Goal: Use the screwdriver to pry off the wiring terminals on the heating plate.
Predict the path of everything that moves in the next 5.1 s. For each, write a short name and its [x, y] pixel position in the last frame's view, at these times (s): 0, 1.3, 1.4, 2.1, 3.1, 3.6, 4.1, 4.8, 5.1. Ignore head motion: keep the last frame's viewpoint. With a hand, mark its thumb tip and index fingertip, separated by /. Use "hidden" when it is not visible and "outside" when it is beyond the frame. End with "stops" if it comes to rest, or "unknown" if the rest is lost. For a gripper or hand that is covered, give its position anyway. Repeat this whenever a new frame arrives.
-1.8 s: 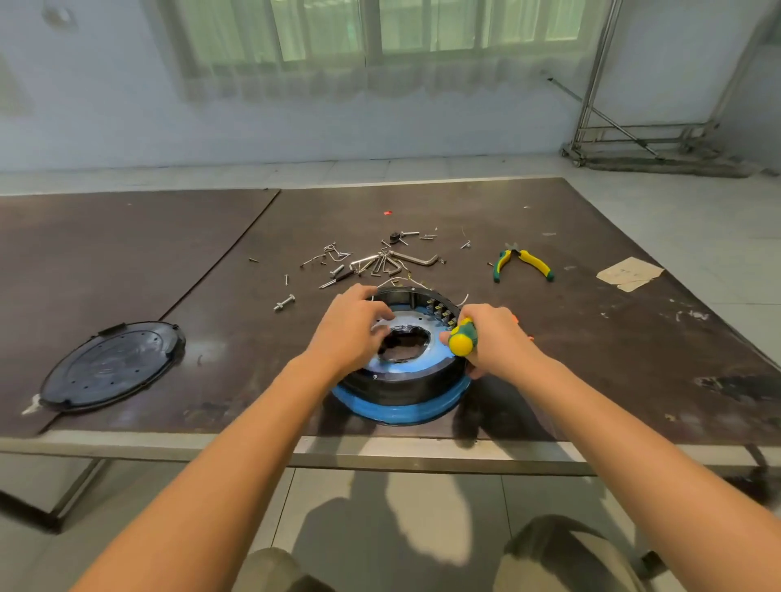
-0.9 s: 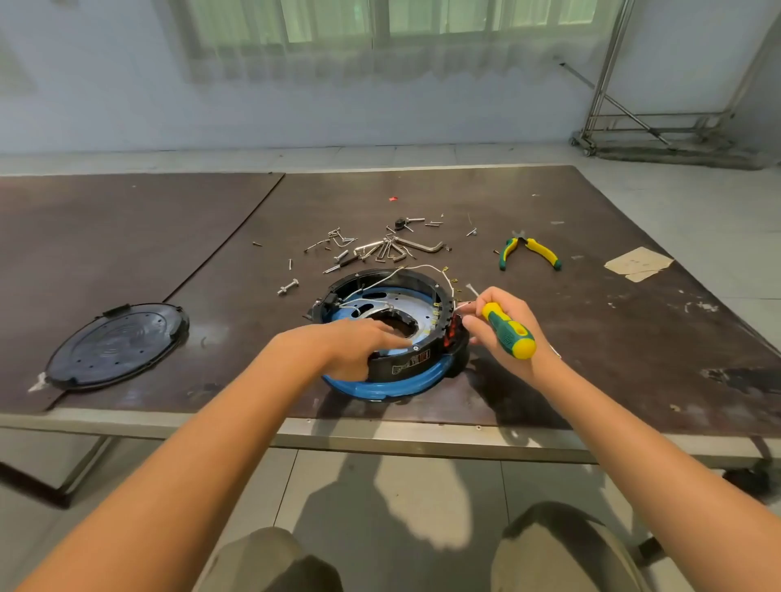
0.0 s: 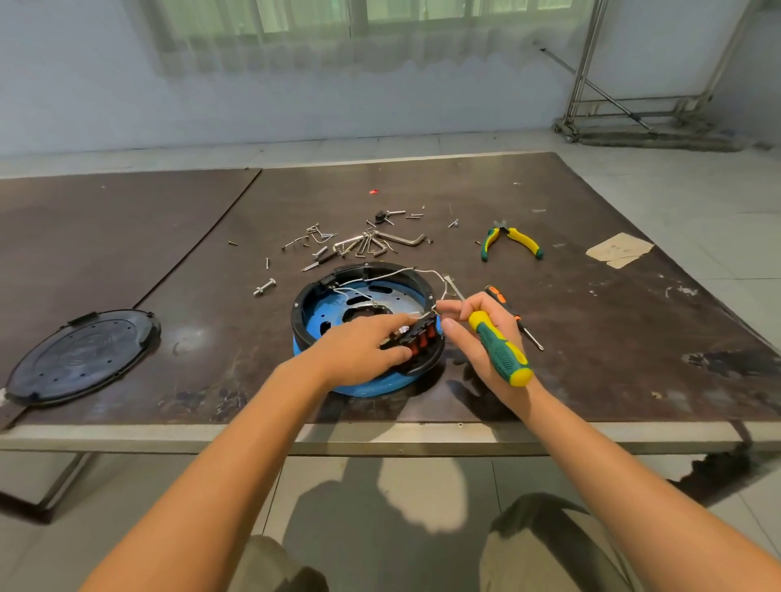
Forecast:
round blue and black appliance base with wires: [367, 325] [356, 313] [354, 314] [349, 308] stops
green and yellow flathead screwdriver: [482, 323] [495, 298] [490, 306] [472, 320] [470, 307] stops
small black and red switch: [431, 332] hidden hidden hidden [379, 331] stops
left hand: [410, 348]/[423, 315] [400, 332]/[412, 313] [389, 337]/[406, 316] [399, 333]/[398, 317] [398, 326]/[387, 314] [397, 328]/[385, 322] [398, 330]/[385, 319] [385, 326]/[384, 310] [386, 323]/[388, 307]
right hand: [444, 318]/[458, 318] [472, 276]/[455, 290] [467, 285]/[455, 305] [458, 294]/[436, 323] [448, 290]/[436, 307] [431, 288]/[425, 312] [449, 281]/[436, 305] [447, 288]/[431, 310] [445, 290]/[433, 312]

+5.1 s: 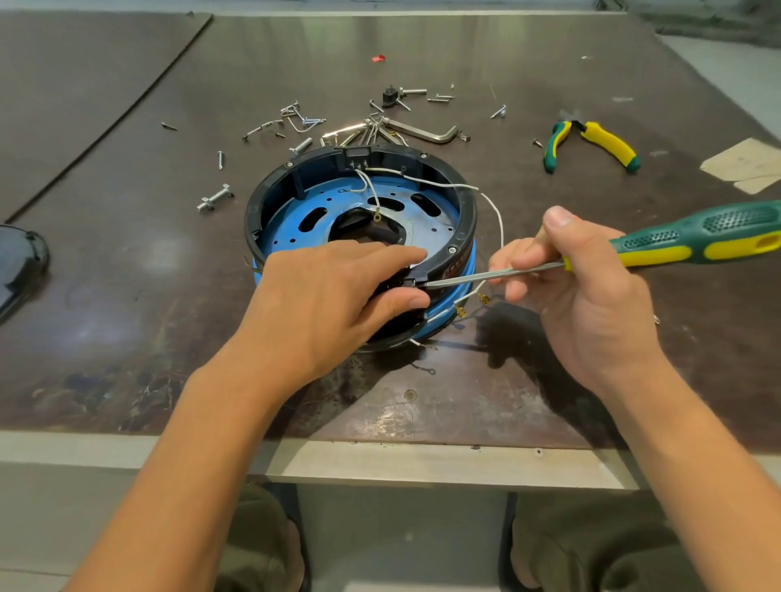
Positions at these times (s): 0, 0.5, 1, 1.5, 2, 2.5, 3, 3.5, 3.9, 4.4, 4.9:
green and yellow flathead screwdriver: [598, 258] [589, 253] [581, 255] [565, 259] [557, 248] [574, 248] [573, 250] [543, 228] [575, 241] [584, 234] [549, 227]
left hand: [424, 279]/[421, 244] [429, 300]/[423, 247] [405, 292]/[416, 249] [405, 276]/[422, 249] [406, 275]/[425, 250] [405, 279]/[422, 249] [408, 282]/[424, 250] [410, 287]/[423, 251] [407, 288]/[420, 247] [410, 293]/[423, 255] [406, 272]/[431, 252]
right hand: [542, 220]/[519, 264] [530, 209]/[505, 265] [528, 211]/[507, 268] [516, 222]/[509, 271] [506, 222]/[514, 257] [523, 214]/[526, 255] [524, 217]/[525, 260] [501, 202]/[509, 236] [521, 207]/[512, 250] [518, 203]/[510, 250] [498, 206]/[509, 240]

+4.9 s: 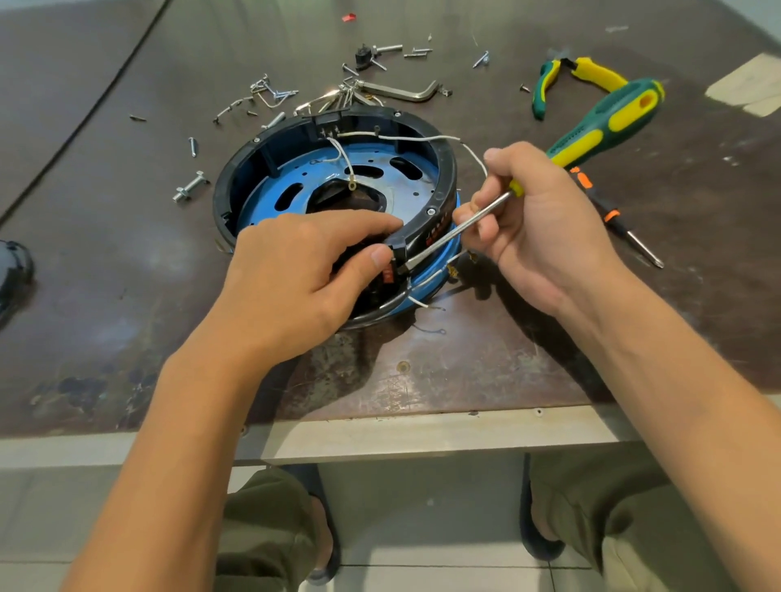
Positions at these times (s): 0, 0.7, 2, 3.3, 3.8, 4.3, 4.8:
green and yellow flathead screwdriver: [535, 175] [570, 189] [553, 193] [517, 193] [558, 178] [553, 162] [556, 164]
left hand: [382, 240]/[409, 217] [380, 238]/[399, 211] [396, 271]/[401, 219] [396, 272]/[402, 233] [396, 262]/[402, 231] stops
right hand: [479, 160]/[490, 194] [495, 152]/[488, 211] [512, 156]/[506, 208] [479, 165]/[488, 204] [521, 135]/[518, 186] [500, 127]/[501, 181] [507, 123]/[506, 185]

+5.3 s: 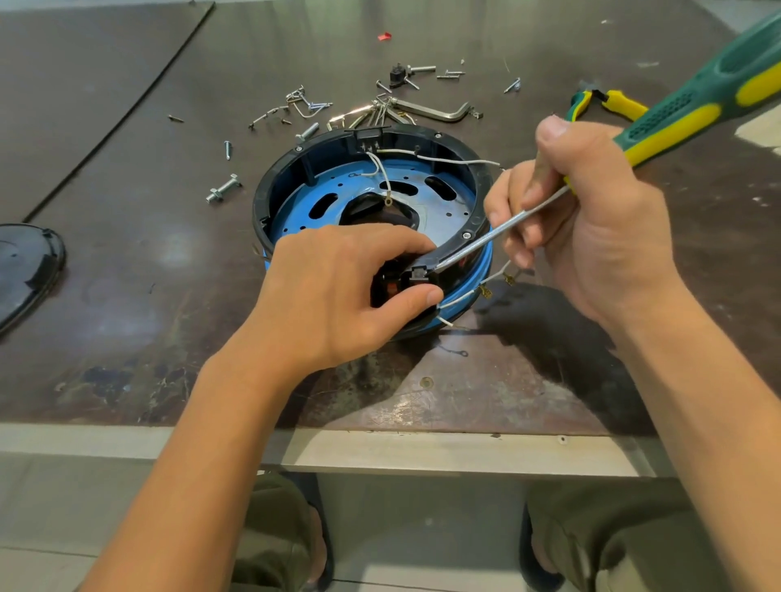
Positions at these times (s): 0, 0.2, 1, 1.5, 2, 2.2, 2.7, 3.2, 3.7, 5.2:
green and yellow flathead screwdriver: [604, 165] [604, 153] [588, 176] [582, 170] [571, 157] [572, 157] [559, 172] [557, 189] [565, 200] [626, 212]
left hand: [437, 277]/[438, 245] [440, 277]/[439, 243] [442, 280]/[434, 251] [443, 283]/[437, 244] [443, 282]/[438, 238] [444, 284]/[439, 241] [414, 242]/[432, 245] [410, 252]/[430, 241] [413, 252]/[427, 244] [446, 233]/[433, 275]
right hand: [534, 129]/[533, 201] [516, 116]/[538, 186] [492, 135]/[461, 235] [472, 149]/[453, 241] [471, 147]/[456, 234] [464, 152]/[452, 239] [447, 179]/[433, 242] [438, 194]/[420, 242] [441, 209]/[422, 250] [692, 159]/[564, 133]

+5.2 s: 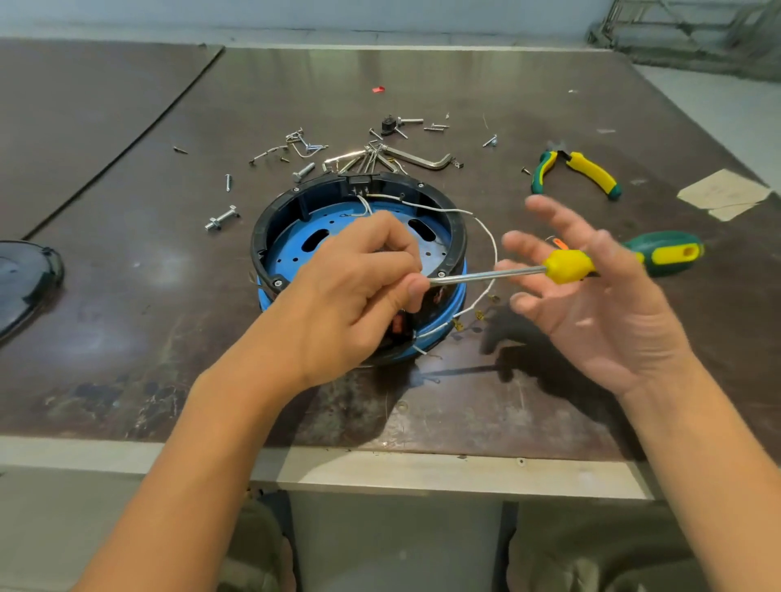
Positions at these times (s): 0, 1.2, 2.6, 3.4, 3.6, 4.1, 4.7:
green and yellow flathead screwdriver: [566, 266] [539, 328] [526, 323] [521, 312] [518, 319] [515, 308] [515, 317]
left hand: [421, 275]/[410, 310] [429, 312]/[418, 280] [408, 272]/[400, 294] [397, 264]/[379, 302] stops
right hand: [604, 233]/[521, 197] [481, 318]/[468, 321] [457, 318]/[442, 324] [443, 319]/[445, 335] [440, 318]/[447, 339] [442, 310]/[441, 325] [442, 315]/[448, 333]

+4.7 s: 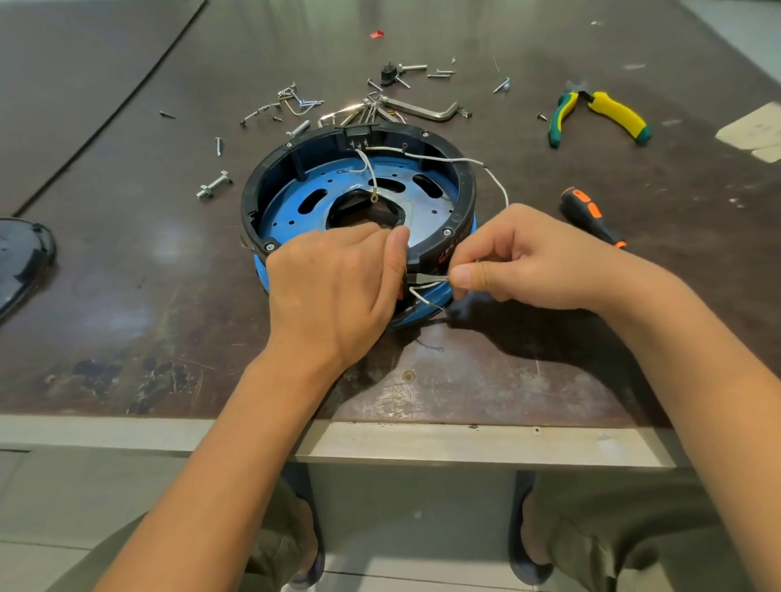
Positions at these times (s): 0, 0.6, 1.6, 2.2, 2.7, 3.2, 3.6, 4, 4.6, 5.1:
green and yellow flathead screwdriver: [531, 276] [528, 282] [545, 297] [479, 300] [551, 291] [605, 274] [633, 322] [615, 262] [501, 274] [519, 290]
small black and red switch: [403, 290] [403, 290] [403, 290] [431, 272] [454, 257] [556, 341] [562, 336] [543, 291] [512, 213] [512, 213]
left hand: [396, 219]/[381, 266] [393, 221]/[382, 264] [397, 220]/[379, 268] [391, 218]/[377, 267] [373, 244]/[378, 239] [394, 272]/[382, 238] [400, 263]/[384, 234] stops
right hand: [449, 277]/[456, 297] [447, 275]/[463, 300] [452, 257]/[483, 293] [401, 285]/[412, 296] [462, 249]/[472, 270] [529, 202]/[539, 214] [554, 388]/[573, 331] [515, 217]/[544, 236] [434, 241]/[434, 278] [434, 272]/[449, 301]

